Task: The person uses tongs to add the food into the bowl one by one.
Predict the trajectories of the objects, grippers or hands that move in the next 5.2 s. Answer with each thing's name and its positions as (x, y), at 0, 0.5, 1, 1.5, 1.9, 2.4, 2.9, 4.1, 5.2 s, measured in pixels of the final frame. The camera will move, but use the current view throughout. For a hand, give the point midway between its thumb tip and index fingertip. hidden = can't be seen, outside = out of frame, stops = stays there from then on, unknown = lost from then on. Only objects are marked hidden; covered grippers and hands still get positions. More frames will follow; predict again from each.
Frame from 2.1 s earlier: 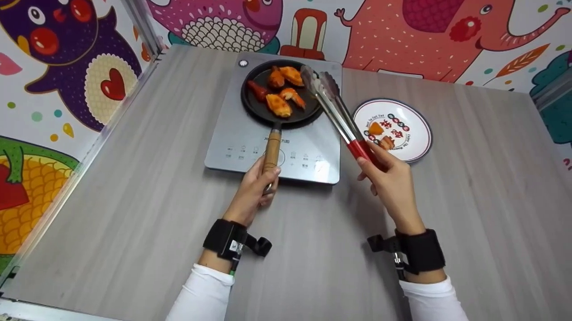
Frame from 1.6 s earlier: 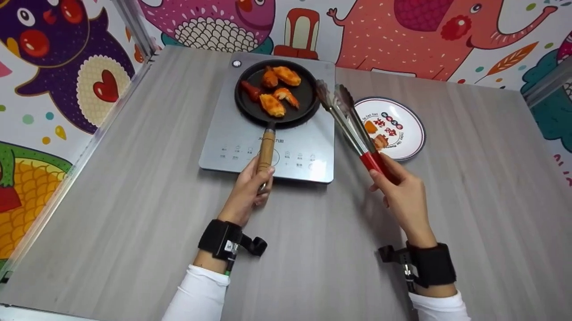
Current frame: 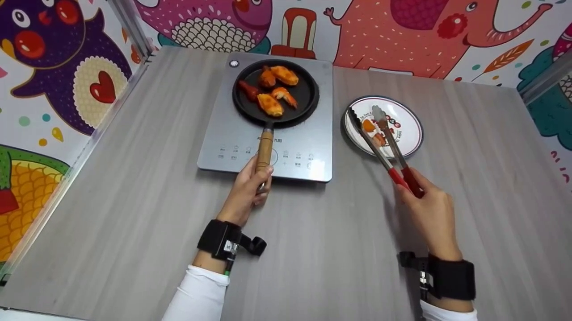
metal tongs with red handles: (391, 154) (390, 156) (391, 157) (391, 156) (392, 155) (391, 150) (383, 142) (355, 122) (329, 116)
orange food chunk: (368, 126) (368, 126) (369, 125) (371, 125) (372, 123) (372, 116) (362, 107) (330, 88) (305, 86)
right hand: (405, 180) (404, 182) (405, 183) (405, 182) (405, 182) (405, 179) (397, 169) (372, 150) (347, 141)

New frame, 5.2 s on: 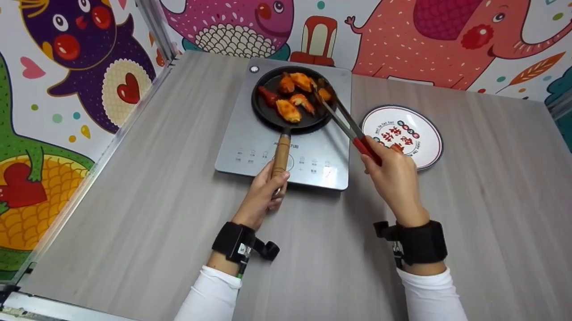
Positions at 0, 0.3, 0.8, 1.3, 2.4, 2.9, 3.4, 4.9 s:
metal tongs with red handles: (348, 124) (343, 121) (341, 120) (341, 121) (349, 121) (366, 127) (382, 141) (420, 176)
right hand: (364, 150) (360, 145) (356, 143) (355, 144) (365, 144) (385, 153) (400, 170) (441, 209)

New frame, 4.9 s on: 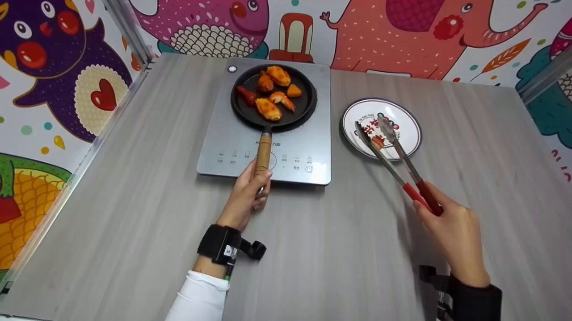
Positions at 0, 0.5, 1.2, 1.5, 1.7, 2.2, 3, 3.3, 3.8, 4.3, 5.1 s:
metal tongs with red handles: (400, 166) (402, 171) (406, 173) (406, 173) (406, 173) (402, 170) (403, 161) (397, 152) (382, 136) (344, 123) (317, 128)
striped pork belly piece: (378, 142) (378, 142) (379, 142) (380, 141) (380, 141) (376, 138) (377, 128) (369, 119) (352, 103) (314, 92) (286, 102)
right hand: (421, 197) (424, 202) (425, 205) (425, 204) (425, 204) (421, 202) (422, 192) (416, 183) (400, 165) (366, 152) (340, 154)

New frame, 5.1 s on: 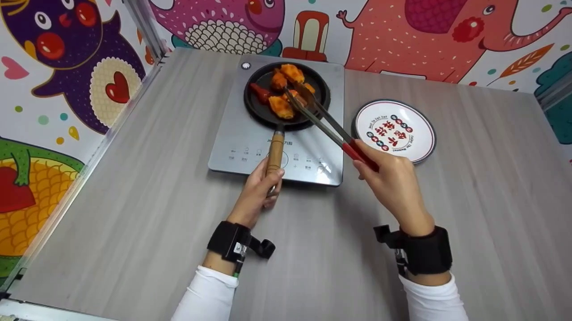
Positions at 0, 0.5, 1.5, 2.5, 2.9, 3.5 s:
metal tongs with red handles: (332, 128) (330, 129) (328, 131) (330, 131) (356, 138) (405, 205)
right hand: (354, 156) (353, 157) (349, 154) (351, 154) (380, 169) (429, 239)

